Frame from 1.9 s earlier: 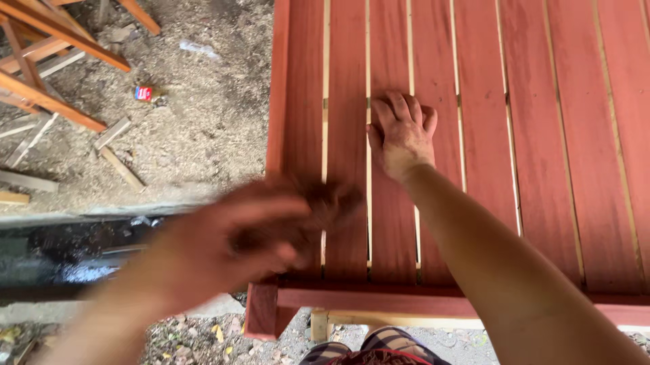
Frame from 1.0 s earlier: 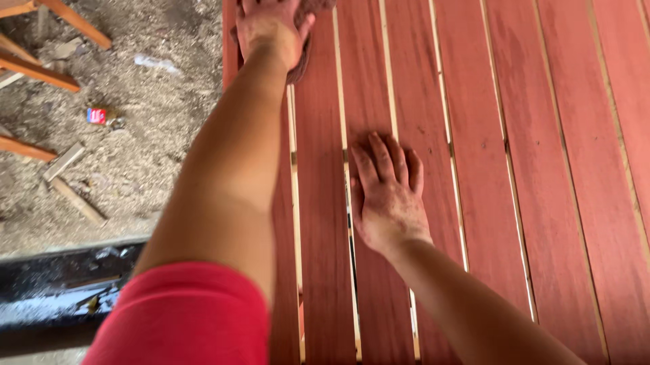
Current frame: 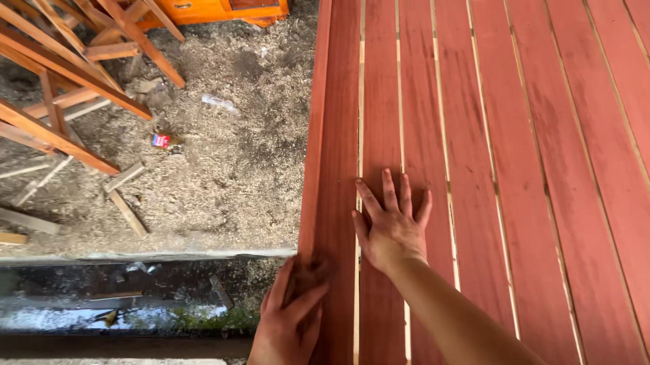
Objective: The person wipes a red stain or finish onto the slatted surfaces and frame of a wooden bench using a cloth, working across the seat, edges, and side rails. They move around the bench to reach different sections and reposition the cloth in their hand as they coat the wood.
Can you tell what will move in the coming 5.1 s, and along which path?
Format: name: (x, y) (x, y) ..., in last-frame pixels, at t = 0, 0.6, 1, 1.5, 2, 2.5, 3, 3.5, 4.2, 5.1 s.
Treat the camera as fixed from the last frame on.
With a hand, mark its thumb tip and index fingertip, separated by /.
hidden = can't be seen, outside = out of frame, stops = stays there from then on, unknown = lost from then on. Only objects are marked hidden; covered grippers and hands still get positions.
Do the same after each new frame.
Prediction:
brown stained cloth: (305, 279) (330, 99) (335, 225) (342, 261) (359, 175) (337, 320) (323, 251) (350, 128) (345, 102) outside
left hand: (316, 314)/(323, 288) (349, 67)/(331, 64) (345, 249)/(328, 220) (351, 257)/(342, 228) (354, 168)/(359, 157) (343, 319)/(348, 308) (354, 273)/(353, 261) (365, 138)/(362, 127) (366, 114)/(369, 96) outside
right hand: (355, 213)/(358, 177) (365, 220)/(368, 183) (387, 208)/(391, 173) (359, 214)/(382, 180) (360, 220)/(382, 183) (350, 204)/(374, 173) (394, 208)/(402, 185) (383, 216)/(406, 190) (371, 161)/(402, 138) (367, 47)/(391, 29)

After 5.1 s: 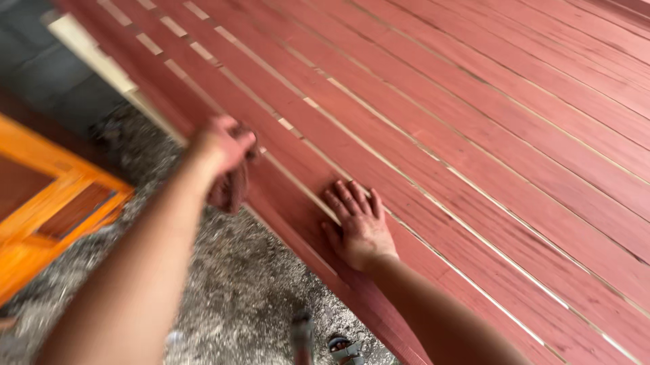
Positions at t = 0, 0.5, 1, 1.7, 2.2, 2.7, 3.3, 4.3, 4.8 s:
brown stained cloth: (234, 172) (276, 150) (543, 357) (480, 268) (355, 146) outside (438, 168) (567, 239) (375, 100)
left hand: (251, 138)/(238, 132) (304, 152)/(287, 128) outside (479, 280)/(504, 264) (391, 162)/(381, 125) outside (445, 175)/(465, 163) (568, 260)/(588, 246) (399, 112)/(384, 89)
right hand: (324, 223)/(328, 188) (357, 222)/(369, 192) outside outside (639, 364)/outside outside (617, 305)/outside (588, 283)/(636, 291) (577, 272)/(633, 284)

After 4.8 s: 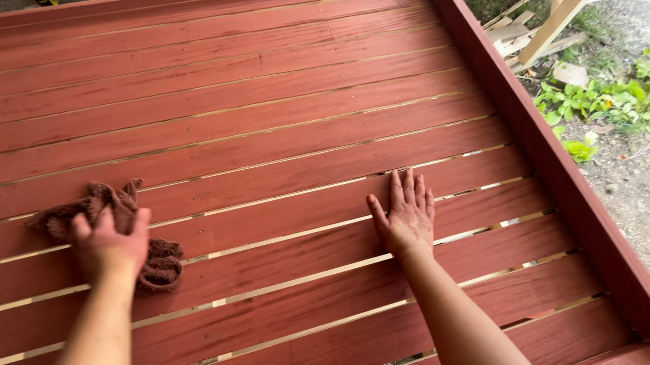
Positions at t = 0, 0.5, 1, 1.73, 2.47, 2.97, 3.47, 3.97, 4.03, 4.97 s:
brown stained cloth: (114, 228) (371, 135) (86, 210) (295, 151) (354, 190) (19, 313) (209, 259) (425, 253) (408, 254) outside
left hand: (149, 214)/(113, 208) (393, 159)/(386, 139) (104, 181)/(79, 176) (311, 153)/(303, 148) (362, 212)/(356, 190) (31, 299)/(20, 291) (267, 294)/(241, 261) (450, 312)/(446, 276) (429, 315)/(424, 277) outside
right hand: (370, 197)/(398, 168) (385, 197)/(400, 171) (384, 197)/(401, 170) (386, 201)/(405, 173) (390, 194)/(406, 166) (391, 194)/(404, 168) (386, 236)/(398, 210) (446, 251)/(452, 232) (430, 252)/(436, 232) (224, 322)/(245, 290)

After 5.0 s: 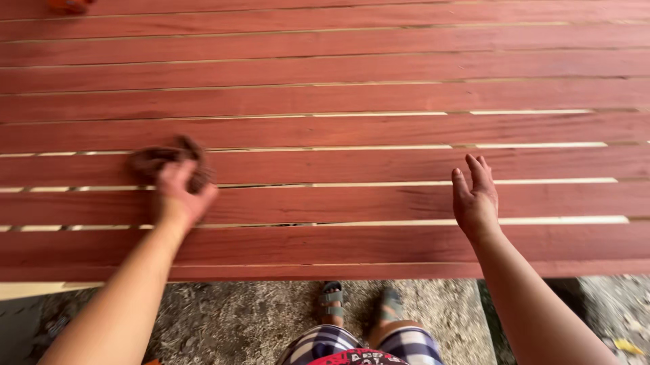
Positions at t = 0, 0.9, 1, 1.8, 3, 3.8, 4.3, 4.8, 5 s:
brown stained cloth: (173, 165) (482, 241) (430, 232) (40, 204) outside (205, 237) (48, 219) outside outside
left hand: (217, 187)/(198, 162) (486, 262)/(502, 251) (413, 265)/(423, 250) (95, 226)/(81, 219) outside (231, 247)/(205, 224) (60, 235)/(38, 224) outside outside
right hand: (456, 172)/(468, 155) (505, 195)/(513, 180) (453, 191)/(462, 176) (296, 191)/(306, 176) (186, 154)/(194, 140) (207, 164)/(213, 148) (173, 163)/(174, 139) (148, 135)/(161, 103) (148, 132)/(161, 105)

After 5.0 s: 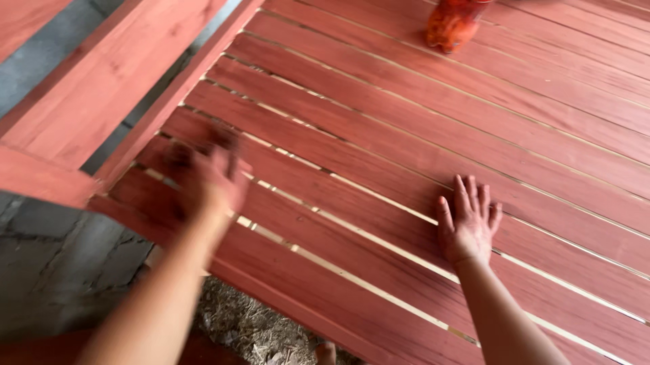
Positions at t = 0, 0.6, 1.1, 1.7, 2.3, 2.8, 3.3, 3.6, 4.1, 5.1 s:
brown stained cloth: (208, 162) (512, 274) (228, 96) (463, 184) (288, 85) (488, 148) (261, 35) (424, 128) (311, 62) (304, 97)
left hand: (250, 169)/(232, 151) (524, 316)/(524, 285) (253, 109)/(238, 92) (466, 207)/(470, 204) (314, 91)/(303, 85) (476, 169)/(480, 150) (273, 56)/(258, 40) (454, 161)/(454, 147) (305, 50)/(308, 54) (310, 98)/(309, 105)
right hand: (441, 201)/(461, 176) (562, 220)/(563, 212) (460, 195)/(482, 181) (480, 202)/(497, 184) (463, 199)/(492, 184) (464, 201)/(497, 191) (454, 196)/(495, 189) (455, 200)/(497, 190) (458, 200)/(499, 189) (462, 199)/(501, 187)

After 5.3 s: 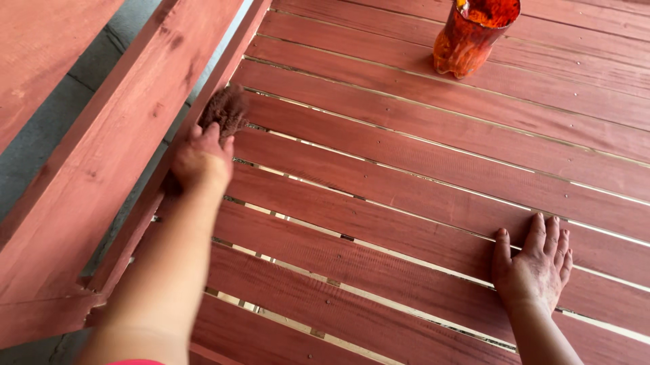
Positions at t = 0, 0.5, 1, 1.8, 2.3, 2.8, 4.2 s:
brown stained cloth: (215, 124) (438, 221) (210, 139) (351, 280) (177, 221) (268, 234) (45, 279)
left hand: (228, 127)/(238, 136) (430, 232)/(430, 218) (217, 157)/(204, 150) (387, 296)/(369, 285) (209, 228)/(189, 215) (296, 248)/(280, 247) (68, 278)/(52, 269)
right hand: (501, 232)/(544, 212) (504, 225)/(547, 207) (505, 223)/(548, 205) (491, 203)/(533, 184) (495, 205)/(538, 187) (464, 190)/(494, 169) (236, 227)/(245, 187)

